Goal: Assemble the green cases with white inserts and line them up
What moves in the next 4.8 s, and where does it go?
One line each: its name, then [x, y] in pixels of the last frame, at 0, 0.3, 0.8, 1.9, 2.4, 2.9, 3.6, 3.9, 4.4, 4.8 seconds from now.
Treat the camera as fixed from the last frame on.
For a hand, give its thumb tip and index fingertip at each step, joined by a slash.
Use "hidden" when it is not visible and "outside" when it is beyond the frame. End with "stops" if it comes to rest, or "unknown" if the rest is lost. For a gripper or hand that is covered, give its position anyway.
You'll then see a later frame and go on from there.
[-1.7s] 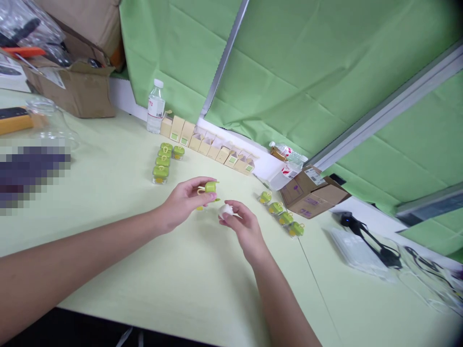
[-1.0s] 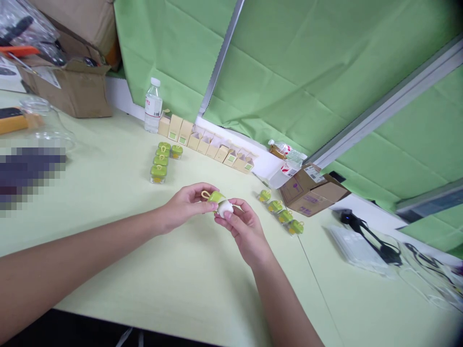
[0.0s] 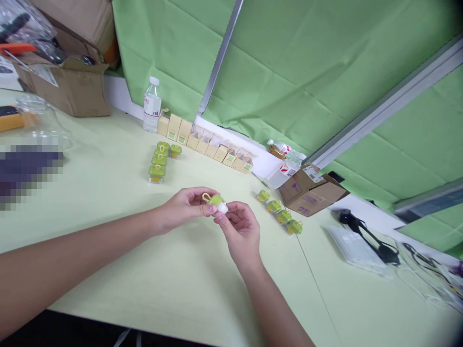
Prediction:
green case cap with loop: [216, 200] [216, 199] [216, 202] [214, 199] [214, 198] [217, 201] [210, 225] [225, 211] [217, 215] [208, 224]
clear case body with yellow spot: [196, 197] [196, 197] [196, 197] [196, 197] [196, 197] [196, 197] [196, 197] [196, 197] [207, 222] [201, 225]
left hand: [217, 208]/[220, 196] [219, 207]/[222, 196] [218, 210]/[221, 199] [215, 202]/[219, 194] [215, 201]/[219, 203] [217, 206]/[220, 207] [217, 238]/[217, 227] [207, 198]/[208, 187] [208, 233]/[211, 218] [207, 235]/[215, 219]
right hand: [218, 215]/[226, 207] [219, 216]/[226, 204] [218, 216]/[226, 209] [222, 216]/[236, 193] [225, 216]/[235, 194] [228, 220]/[242, 189] [218, 219]/[215, 219] [232, 205]/[230, 204] [226, 210]/[222, 208] [212, 219]/[207, 217]

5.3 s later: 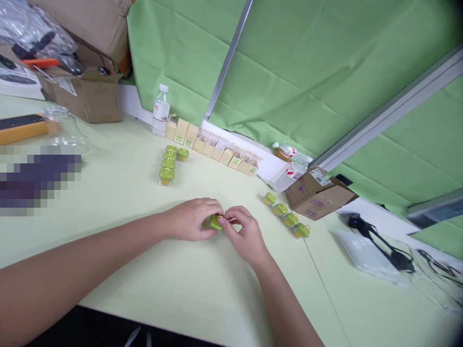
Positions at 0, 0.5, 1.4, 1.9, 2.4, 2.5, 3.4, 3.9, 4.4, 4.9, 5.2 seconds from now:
green case cap with loop: [216, 223] [204, 185] [184, 158] stops
clear case body with yellow spot: [208, 224] [196, 194] [183, 164] stops
green case cap with loop: [270, 199] [270, 199] [270, 199] [270, 199] [270, 199] [270, 199] [220, 208] [239, 207] [228, 206] [224, 210] [224, 210]
white insert: hidden hidden hidden hidden hidden hidden hidden [233, 207] [223, 212] [219, 216] [221, 218]
clear case body with yellow spot: [265, 201] [265, 201] [265, 201] [265, 201] [265, 201] [265, 201] [229, 196] [205, 192] [197, 188] stops
left hand: [216, 230]/[224, 221] [203, 189]/[202, 186] [182, 163]/[179, 158] [222, 213]/[223, 201] [225, 240]/[229, 238] [225, 240]/[229, 238] [225, 219]/[227, 195] [213, 197]/[210, 185] [213, 217]/[238, 197] [212, 218]/[236, 212] [215, 219]/[239, 214]
right hand: [223, 219]/[221, 218] [226, 217]/[222, 216] [227, 218]/[222, 219] [242, 210]/[238, 209] [266, 208]/[274, 202] [267, 204]/[277, 199] [226, 201]/[225, 203] [239, 199]/[238, 201] [223, 207]/[221, 206] [217, 212]/[216, 210] [218, 215]/[215, 213]

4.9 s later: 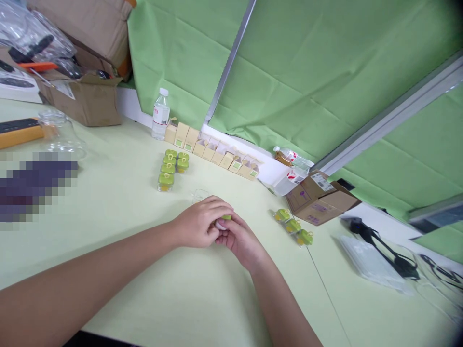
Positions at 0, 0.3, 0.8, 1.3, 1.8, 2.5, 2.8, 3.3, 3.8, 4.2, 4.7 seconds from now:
green case cap with loop: [226, 218] [225, 217] [223, 216] [223, 207] [222, 202] [219, 196] [219, 196] [226, 201] [230, 204] stops
white insert: [221, 226] [222, 228] [230, 219] [245, 211] [241, 210] [225, 217] stops
small yellow loop strap: hidden hidden hidden [223, 207] [222, 202] [219, 197] hidden hidden hidden hidden [233, 207]
left hand: [213, 226]/[238, 220] [216, 227]/[241, 223] [220, 229]/[238, 214] [223, 218]/[231, 202] [224, 213]/[227, 197] [224, 205]/[220, 190] [222, 195]/[221, 189] [226, 201]/[227, 194] [231, 213]/[229, 196] [233, 216]/[230, 196] [230, 219]/[229, 199]
right hand: [218, 221]/[217, 218] [220, 223]/[216, 221] [225, 222]/[221, 213] [241, 214]/[235, 204] [232, 212]/[240, 202] [223, 222]/[224, 211] [226, 216]/[227, 208] [223, 213]/[226, 212] [229, 213]/[232, 210] [232, 214]/[235, 210] [236, 213]/[240, 208]

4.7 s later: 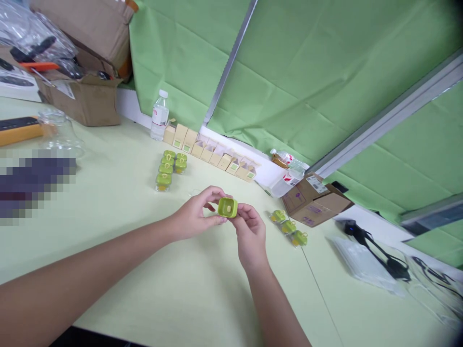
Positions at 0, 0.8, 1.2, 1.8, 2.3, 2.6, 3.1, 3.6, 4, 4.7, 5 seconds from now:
green case cap with loop: [228, 207] [228, 207] [223, 207] [227, 213] [233, 212] [231, 212] [223, 214] [207, 229] stops
small yellow loop strap: [229, 207] [228, 207] [226, 207] [223, 207] [218, 196] [221, 203] [219, 199] [219, 201] [220, 203] [237, 209] [237, 209]
left hand: [226, 219]/[225, 199] [223, 217]/[229, 207] [218, 213]/[228, 209] [222, 215]/[222, 221] [217, 197]/[219, 198] [218, 203]/[223, 200] [215, 198]/[219, 198] [215, 199]/[220, 199] [216, 202]/[221, 202] [219, 242]/[223, 227] [210, 244]/[218, 230]
right hand: [232, 213]/[236, 208] [237, 208]/[238, 203] [222, 217]/[232, 204] [226, 214]/[228, 203] [232, 208]/[235, 201] [230, 209]/[233, 202] [217, 219]/[229, 217] [203, 239]/[208, 232] [223, 218]/[225, 208] [235, 212]/[239, 212] [232, 212]/[238, 214]

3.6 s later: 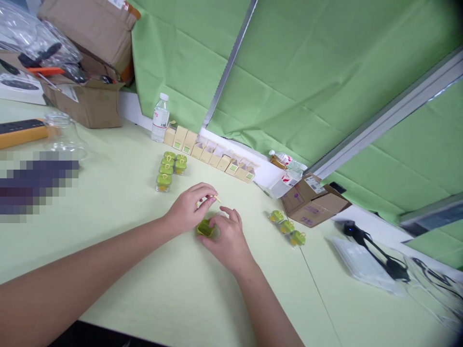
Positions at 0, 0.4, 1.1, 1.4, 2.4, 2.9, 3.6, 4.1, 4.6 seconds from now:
green case cap with loop: [205, 228] [207, 230] [207, 230] [207, 231] [214, 217] [211, 221] [212, 221] [213, 221] [216, 218]
small yellow loop strap: [218, 200] [219, 203] [235, 209] [236, 208] [227, 210] hidden hidden hidden hidden
left hand: [214, 199]/[218, 198] [215, 202]/[220, 201] [218, 241]/[221, 226] [209, 243]/[216, 229] [215, 223]/[220, 215] [210, 226]/[224, 218] [210, 221]/[227, 217] [211, 220]/[231, 214] [210, 221]/[233, 215]
right hand: [202, 238]/[207, 231] [221, 217]/[224, 208] [233, 211]/[238, 212] [231, 211]/[237, 213] [228, 211]/[231, 209] [219, 219]/[215, 220] [219, 219]/[213, 220] [221, 221]/[212, 223] [218, 219]/[214, 220]

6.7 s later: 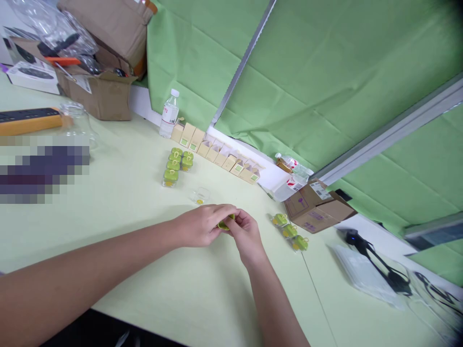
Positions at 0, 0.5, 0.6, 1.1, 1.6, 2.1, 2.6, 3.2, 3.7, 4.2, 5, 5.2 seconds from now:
green case cap with loop: [226, 222] [226, 222] [226, 220] [226, 219] [220, 225] [216, 211] [214, 206] [215, 211] [214, 214] [212, 216] [210, 219] [211, 221]
white insert: hidden hidden hidden hidden hidden [226, 217] [230, 210] [227, 212] [222, 214] [217, 216] stops
left hand: [220, 227]/[242, 215] [218, 227]/[242, 217] [219, 227]/[240, 214] [222, 228]/[236, 213] [223, 230]/[233, 221] [220, 213]/[224, 208] [213, 209]/[219, 203] [214, 214]/[220, 207] [217, 217]/[220, 209] [214, 220]/[216, 211] stops
right hand: [223, 215]/[225, 216] [222, 215]/[224, 215] [223, 215]/[224, 216] [224, 214]/[226, 217] [218, 223]/[219, 219] [223, 221]/[225, 208] [228, 213]/[235, 205] [224, 215]/[228, 203] [221, 215]/[222, 208] [215, 220]/[216, 208] [214, 221]/[214, 213] [214, 220]/[214, 213]

